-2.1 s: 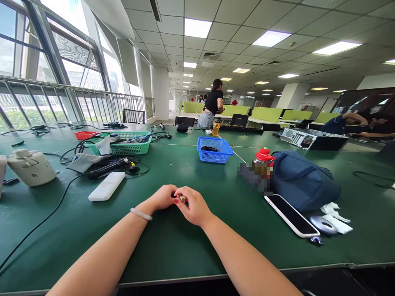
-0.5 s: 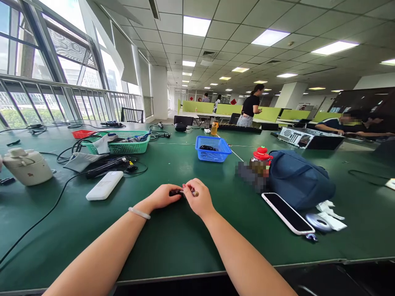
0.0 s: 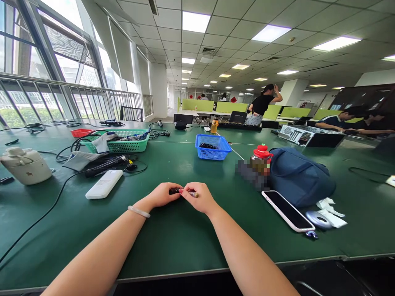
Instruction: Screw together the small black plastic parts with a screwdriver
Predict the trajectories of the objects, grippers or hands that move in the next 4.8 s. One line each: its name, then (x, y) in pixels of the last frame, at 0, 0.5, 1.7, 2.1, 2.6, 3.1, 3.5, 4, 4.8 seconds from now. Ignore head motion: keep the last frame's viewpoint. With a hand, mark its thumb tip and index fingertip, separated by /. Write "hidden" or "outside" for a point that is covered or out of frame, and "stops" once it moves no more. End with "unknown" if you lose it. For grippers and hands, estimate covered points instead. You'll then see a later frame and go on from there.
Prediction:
small silver screwdriver: (190, 193) (191, 194) (198, 185) (187, 202) (179, 211) (194, 192) (187, 198) (181, 204) (192, 183)
right hand: (180, 191)/(184, 199) (182, 190)/(187, 201) (198, 173)/(195, 188) (178, 197)/(182, 204) (168, 204)/(176, 206) (188, 182)/(190, 200) (178, 193)/(181, 203) (173, 199)/(177, 205) (192, 176)/(192, 183)

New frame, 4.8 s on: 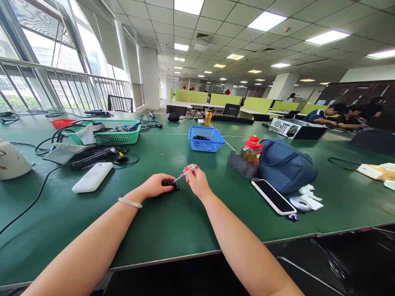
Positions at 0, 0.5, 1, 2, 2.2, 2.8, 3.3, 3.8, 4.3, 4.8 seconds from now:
right hand: (185, 167)/(185, 173) (181, 171)/(182, 177) (178, 173)/(183, 178) (180, 172)/(183, 179) (178, 176)/(180, 181) (177, 178)/(178, 183) (177, 179)/(178, 183) (176, 179)/(177, 183) (176, 179)/(176, 183) (180, 174)/(180, 178)

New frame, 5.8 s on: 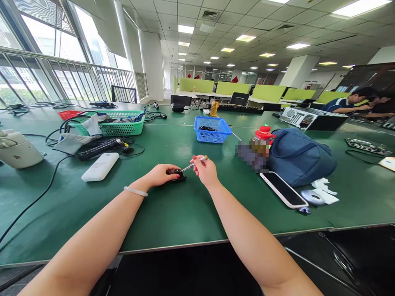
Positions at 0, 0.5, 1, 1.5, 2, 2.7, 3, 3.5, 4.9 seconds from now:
small silver screwdriver: (194, 164) (190, 165) (194, 162) (202, 159) (192, 169) (190, 171) (191, 170) (188, 171) (187, 171)
right hand: (192, 156)/(190, 164) (186, 161)/(187, 168) (194, 154)/(193, 160) (203, 150)/(201, 159) (189, 164)/(188, 169) (187, 167)/(187, 175) (188, 166)/(188, 174) (182, 172)/(184, 180) (184, 172)/(187, 174)

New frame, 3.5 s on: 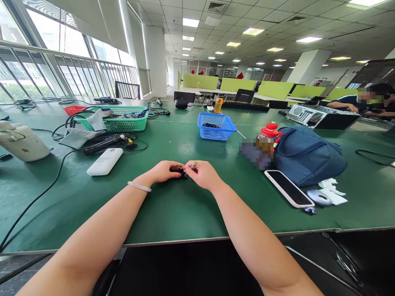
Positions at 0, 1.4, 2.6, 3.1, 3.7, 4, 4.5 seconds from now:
right hand: (185, 168)/(187, 176) (187, 168)/(190, 170) (187, 161)/(191, 167) (189, 160)/(191, 166) (196, 155)/(196, 162) stops

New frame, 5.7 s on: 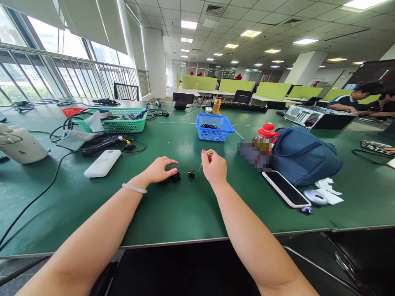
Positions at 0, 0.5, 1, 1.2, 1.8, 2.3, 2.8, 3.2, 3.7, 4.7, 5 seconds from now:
small silver screwdriver: (203, 163) (192, 163) stops
black plastic housing: (175, 177) (173, 172) (128, 173) stops
left hand: (177, 171)/(178, 164) (179, 175)/(182, 172) (136, 158)/(132, 152) (137, 158)/(134, 154) (140, 162)/(140, 155) (134, 157)/(137, 152) (133, 155)/(130, 154) (131, 157)/(129, 153) (128, 158)/(130, 153) (125, 161)/(131, 152) (124, 162)/(131, 152)
right hand: (203, 151)/(205, 162) (193, 155)/(193, 163) stops

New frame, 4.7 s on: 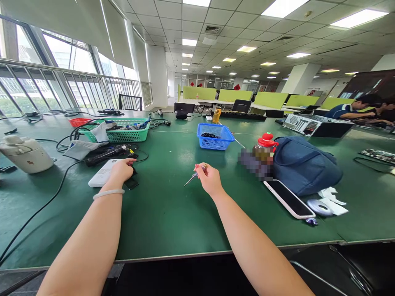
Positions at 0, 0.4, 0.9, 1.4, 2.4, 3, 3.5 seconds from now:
black plastic housing: (131, 183) (131, 183) (131, 183) (131, 183) (133, 182) (132, 168) (134, 167)
left hand: (129, 170)/(135, 161) (128, 171)/(135, 161) (128, 168)/(134, 161) (131, 170)/(136, 162) (139, 184)/(134, 173) (136, 168)/(133, 160) (139, 170)/(135, 162)

